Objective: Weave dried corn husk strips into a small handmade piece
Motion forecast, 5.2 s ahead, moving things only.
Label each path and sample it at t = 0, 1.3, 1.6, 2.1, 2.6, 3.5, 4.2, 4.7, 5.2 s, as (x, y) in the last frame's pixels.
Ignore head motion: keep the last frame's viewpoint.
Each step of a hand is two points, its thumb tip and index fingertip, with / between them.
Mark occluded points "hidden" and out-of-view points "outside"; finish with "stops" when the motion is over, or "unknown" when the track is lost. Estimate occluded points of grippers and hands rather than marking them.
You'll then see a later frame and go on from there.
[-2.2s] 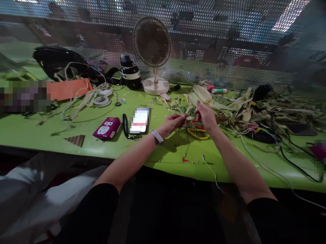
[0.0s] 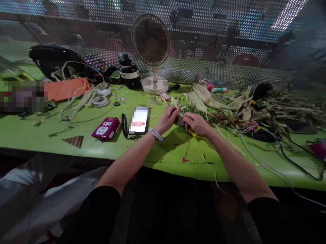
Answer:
left hand: (184, 108)/(178, 115) (186, 114)/(185, 117) (190, 120)/(186, 124) (182, 110)/(182, 110) (182, 111)/(179, 110) (184, 112)/(181, 117) (186, 113)/(183, 116) (187, 114)/(184, 120) (186, 115)/(186, 118)
right hand: (182, 119)/(185, 125) (187, 109)/(194, 118) (186, 110)/(193, 118) (184, 115)/(188, 120) (177, 123)/(182, 127) (182, 119)/(186, 125) (188, 108)/(192, 114) (188, 108)/(192, 112) (190, 107)/(193, 112)

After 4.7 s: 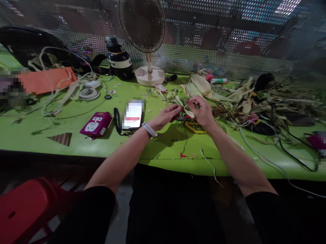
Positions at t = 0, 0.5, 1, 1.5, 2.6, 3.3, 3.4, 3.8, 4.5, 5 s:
small woven corn husk piece: (184, 107) (184, 107) (182, 104) (185, 108) (178, 104) (178, 106) stops
left hand: (184, 107)/(181, 114) (183, 108)/(183, 112) (185, 110)/(182, 110) (186, 114)/(185, 116) (178, 102)/(179, 102) (178, 105)/(177, 103) (178, 104)/(178, 103) (180, 107)/(178, 107) (178, 106)/(176, 106) (179, 102)/(179, 104)
right hand: (186, 100)/(189, 106) (188, 99)/(191, 105) (183, 103)/(180, 106) (182, 104)/(180, 105) (181, 107)/(187, 116) (178, 111)/(184, 118) (182, 104)/(186, 114) (181, 104)/(187, 111) (173, 115)/(180, 122) (182, 106)/(185, 112)

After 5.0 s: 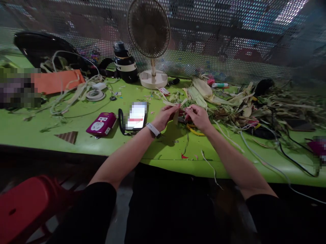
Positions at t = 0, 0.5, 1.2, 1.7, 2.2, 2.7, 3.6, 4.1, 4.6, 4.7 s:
small woven corn husk piece: (180, 108) (181, 108) (174, 108) (172, 109) (174, 109) (179, 109) (182, 112) (183, 109) (181, 111) (181, 111)
left hand: (182, 105)/(181, 107) (181, 108)/(179, 105) (173, 110)/(172, 109) (172, 108)/(169, 109) (174, 109)/(173, 109) (178, 107)/(178, 107) (179, 110)/(179, 107) (182, 111)/(182, 102) (181, 112)/(180, 109) (182, 112)/(181, 109)
right hand: (184, 108)/(187, 115) (195, 98)/(188, 109) (190, 104)/(189, 102) (191, 103)/(189, 105) (182, 111)/(182, 110) (190, 101)/(189, 114) (184, 113)/(184, 115) (189, 109)/(191, 112) (183, 106)/(187, 111) (182, 108)/(186, 110)

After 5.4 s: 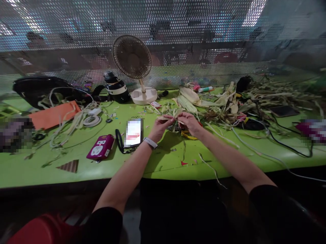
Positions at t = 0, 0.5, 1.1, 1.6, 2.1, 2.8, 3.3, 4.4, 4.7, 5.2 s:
small woven corn husk piece: (175, 117) (172, 116) (175, 118) (172, 118) (173, 120) (170, 123) (175, 120) (172, 118) (175, 117) (173, 119)
left hand: (175, 120)/(172, 119) (174, 119)/(168, 115) (178, 122)/(172, 114) (170, 118)/(168, 114) (172, 119)/(170, 116) (172, 120)/(170, 120) (171, 118)/(169, 117) (174, 119)/(173, 114) stops
right hand: (175, 119)/(177, 119) (175, 120)/(173, 121) (178, 112)/(173, 124) (178, 114)/(172, 117) (173, 123)/(172, 121) (172, 129)/(171, 124) (178, 113)/(176, 115) (170, 126)/(168, 124) (176, 120)/(171, 119) (174, 126)/(171, 126)

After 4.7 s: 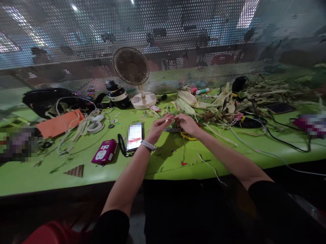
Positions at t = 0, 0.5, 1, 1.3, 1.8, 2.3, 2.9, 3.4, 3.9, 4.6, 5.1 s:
small woven corn husk piece: (174, 119) (172, 121) (169, 122) (170, 120) (170, 127) (170, 125) (172, 121) (173, 120) (171, 120) (171, 124) (171, 119)
left hand: (173, 121)/(173, 118) (170, 120)/(171, 119) (171, 121)/(166, 112) (171, 121)/(168, 119) (169, 122)/(166, 122) (169, 122)/(167, 121) (170, 121)/(168, 118) (170, 121)/(168, 116) (173, 124)/(170, 117) (169, 123)/(168, 121) (169, 118)/(167, 115)
right hand: (176, 122)/(171, 122) (173, 128)/(170, 128) (170, 127)/(170, 128) (171, 125)/(171, 126) (181, 109)/(170, 126) (182, 111)/(171, 125) (184, 109)/(172, 121) (185, 109)/(172, 120) (183, 110)/(170, 121) (179, 111)/(171, 125) (181, 110)/(172, 121)

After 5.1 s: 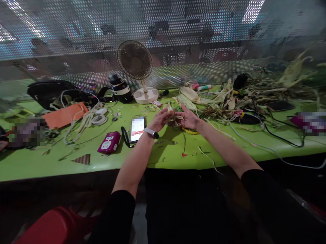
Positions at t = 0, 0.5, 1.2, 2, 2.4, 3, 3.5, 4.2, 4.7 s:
left hand: (171, 112)/(169, 109) (162, 114)/(163, 112) (179, 120)/(177, 117) (171, 110)/(170, 118) (171, 113)/(170, 115) (174, 114)/(176, 116) (177, 116)/(175, 123) (176, 116)/(176, 127) (175, 112)/(174, 119)
right hand: (183, 105)/(173, 115) (190, 101)/(178, 102) (223, 84)/(218, 81) (174, 114)/(179, 119) (174, 116)/(180, 120) (175, 112)/(177, 116) (176, 116)/(179, 117) (179, 109)/(181, 110) (173, 118)/(174, 118)

